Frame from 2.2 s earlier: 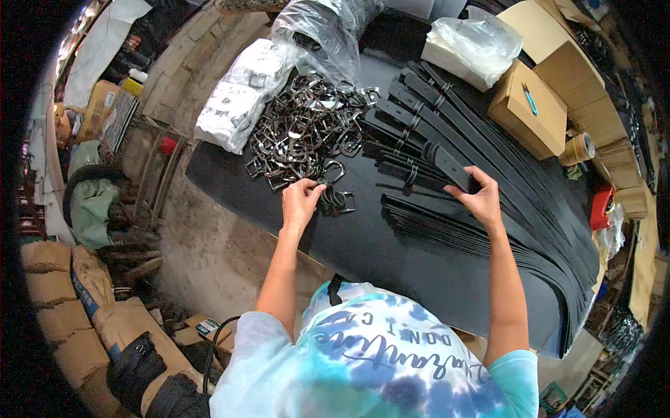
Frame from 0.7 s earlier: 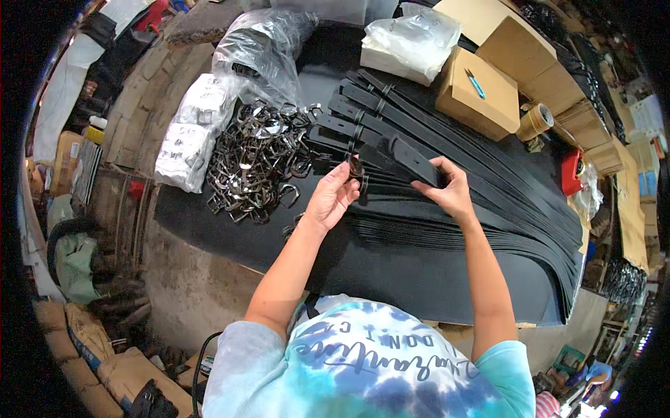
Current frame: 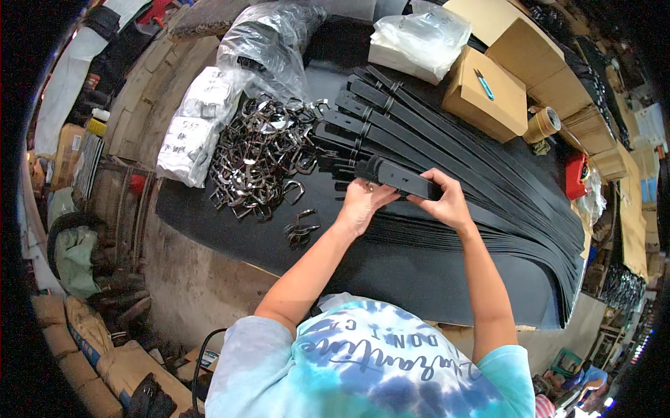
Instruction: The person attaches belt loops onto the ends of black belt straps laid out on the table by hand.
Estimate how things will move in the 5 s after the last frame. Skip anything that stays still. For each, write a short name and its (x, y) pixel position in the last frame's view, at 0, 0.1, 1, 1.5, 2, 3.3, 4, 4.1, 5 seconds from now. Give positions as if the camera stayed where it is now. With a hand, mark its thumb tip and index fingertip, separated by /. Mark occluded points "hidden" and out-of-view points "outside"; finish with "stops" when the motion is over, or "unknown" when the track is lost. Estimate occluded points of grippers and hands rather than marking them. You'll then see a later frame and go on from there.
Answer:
bundle of black belt straps: (473, 205) (478, 209) (476, 197) (481, 199) (480, 198) (478, 201) (479, 206) (481, 206) (493, 207)
handful of black belt loops: (368, 185) (364, 181) (323, 150) (359, 156) (364, 163) hidden hidden hidden hidden
handful of black belt loops: (296, 234) (296, 234) hidden hidden hidden (295, 221) (293, 214) (290, 210) (365, 179)
left hand: (386, 182)/(385, 170) (365, 166)/(365, 157) (330, 150)/(325, 136) (349, 149)/(362, 141) (367, 153)/(370, 157) (307, 218)/(297, 216) (299, 202)/(298, 202) (293, 196)/(297, 199) (357, 153)/(370, 160)
right hand: (413, 198)/(419, 182) (417, 191)/(425, 174) (412, 177)/(420, 155) (415, 178)/(424, 158) (415, 184)/(421, 164) (419, 182)/(424, 165) (417, 187)/(425, 169) (419, 186)/(427, 169) (430, 180)/(442, 165)

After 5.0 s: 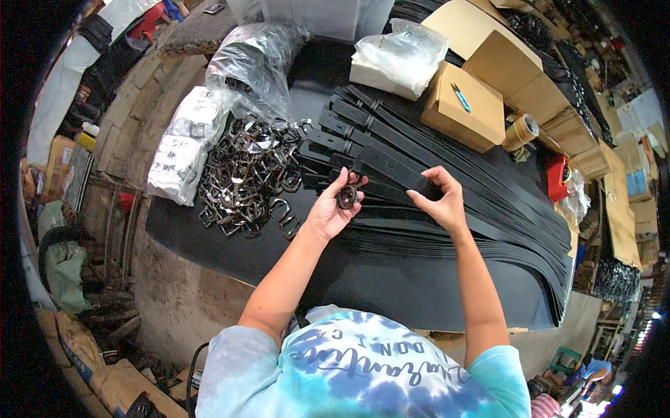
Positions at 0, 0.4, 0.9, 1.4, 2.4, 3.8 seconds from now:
bundle of black belt straps: (473, 215) (470, 209) (471, 209) (466, 212) (452, 213) (463, 229)
handful of black belt loops: (348, 194) (348, 186) (351, 184) (352, 186) (350, 216) hidden
left hand: (340, 170)/(352, 177) (344, 168)/(351, 160) (356, 161)/(355, 152) (358, 167)/(356, 158) (341, 193)/(358, 199) (379, 193)/(381, 190)
right hand: (410, 193)/(421, 178) (411, 189)/(424, 177) (410, 192)/(422, 179) (408, 197)/(420, 185) (399, 189)/(412, 179) (394, 211)/(400, 201)

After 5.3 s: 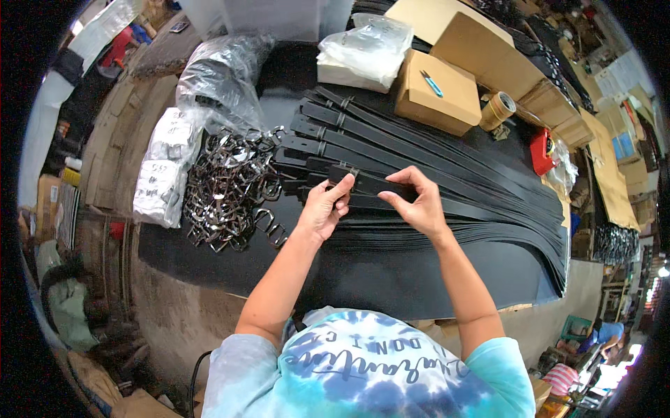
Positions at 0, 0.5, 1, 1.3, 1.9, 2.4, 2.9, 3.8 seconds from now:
bundle of black belt straps: (450, 208) (484, 204) (475, 175) (439, 159) (429, 164) stops
bundle of black belt straps: hidden hidden hidden hidden (442, 233) (454, 218) (463, 217) (466, 214)
handful of black belt loops: hidden hidden hidden hidden (272, 215) (324, 220) hidden hidden
left hand: (349, 176)/(344, 186) (310, 152)/(308, 166) (227, 137)/(228, 133) (305, 128)/(302, 138) (263, 199)/(269, 182) (319, 202)/(328, 200) (383, 212)/(388, 205) (392, 207)/(395, 206)
right hand: (383, 197)/(392, 182) (407, 202)/(409, 174) (602, 212)/(606, 191) (591, 192)/(596, 177) (374, 228)/(373, 220) (386, 219)/(390, 199) (396, 215)/(394, 201) (406, 207)/(406, 198)

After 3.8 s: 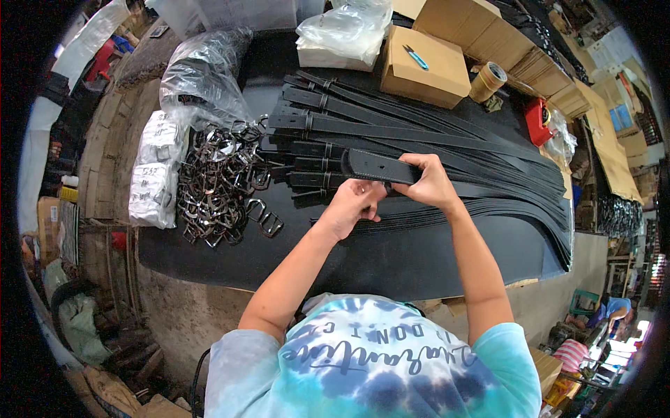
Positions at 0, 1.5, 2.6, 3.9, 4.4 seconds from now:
bundle of black belt straps: (461, 188) (463, 189) (460, 192) (450, 190) (443, 187)
handful of black belt loops: hidden (318, 185) (315, 177) (317, 196) (307, 165)
left hand: (381, 186)/(385, 184) (321, 169)/(323, 181) (304, 166)/(314, 174) (306, 188)/(325, 174) (299, 169)/(308, 162)
right hand: (396, 185)/(395, 175) (395, 181)/(404, 167) (393, 179)/(405, 168) (378, 179)/(391, 164) (372, 185)/(382, 165)

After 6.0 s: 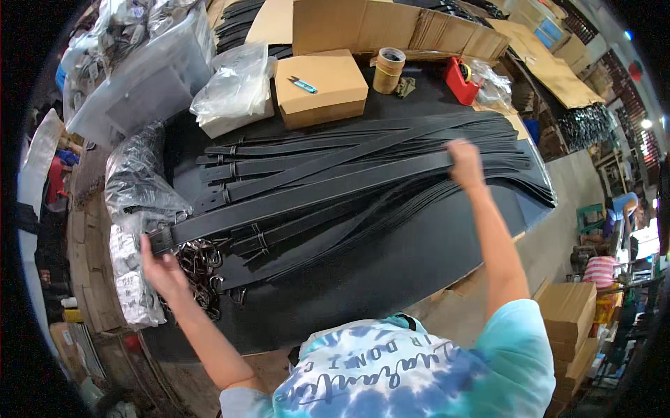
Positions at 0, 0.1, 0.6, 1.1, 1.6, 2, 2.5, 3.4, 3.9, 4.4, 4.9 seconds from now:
bundle of black belt straps: (340, 185) (334, 187) (342, 145) (337, 160) stops
bundle of black belt straps: hidden hidden hidden (361, 235) (351, 237) (355, 236) (353, 241) (351, 246) (350, 240) (350, 240) (340, 237)
handful of black belt loops: hidden hidden hidden hidden hidden hidden hidden hidden hidden (201, 260) (234, 302)
left hand: (141, 236)/(147, 232) (131, 249)/(135, 243) (197, 189)/(203, 191) (214, 275)/(211, 272) (250, 299)/(240, 299) (172, 255)/(169, 249) (157, 200)/(152, 195) (165, 197)/(156, 194) (172, 195)/(167, 193) (207, 256)/(203, 250) (245, 303)/(235, 291)
right hand: (452, 160)/(444, 147) (514, 145)/(505, 130) (495, 99)/(492, 74) (299, 266)/(294, 258) (278, 272)/(281, 262) (281, 270)/(286, 264) (286, 273)/(288, 270) (285, 273)/(287, 272) (282, 265)/(289, 264) (278, 261)/(286, 260) (269, 251)/(277, 248)

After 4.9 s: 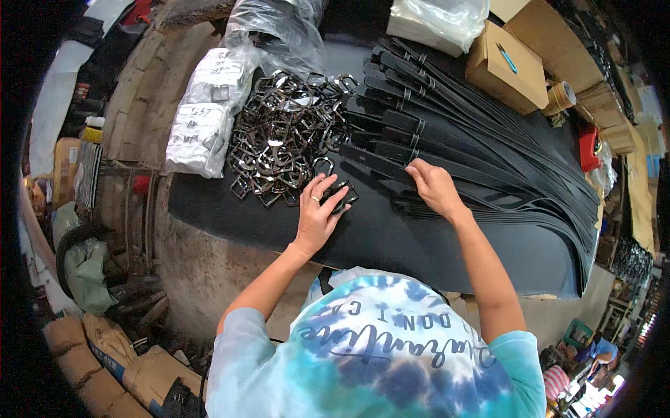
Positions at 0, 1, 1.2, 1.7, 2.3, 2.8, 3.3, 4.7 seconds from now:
bundle of black belt straps: (476, 201) (501, 194) (507, 189) (518, 188) (500, 192) (496, 168) (505, 184) (512, 196)
left hand: (342, 204)/(345, 186) (333, 168)/(337, 156) (338, 168)/(339, 154) (351, 174)/(347, 137) (378, 168)/(370, 137) (323, 194)/(318, 183) (327, 194)/(322, 189) (421, 170)/(425, 167)
right hand: (408, 170)/(412, 171) (423, 180)/(425, 162) (427, 175)/(429, 159) (433, 178)/(433, 165) (411, 182)/(413, 163) (421, 131)/(427, 112) (444, 162)/(449, 144) (446, 190)/(447, 176)

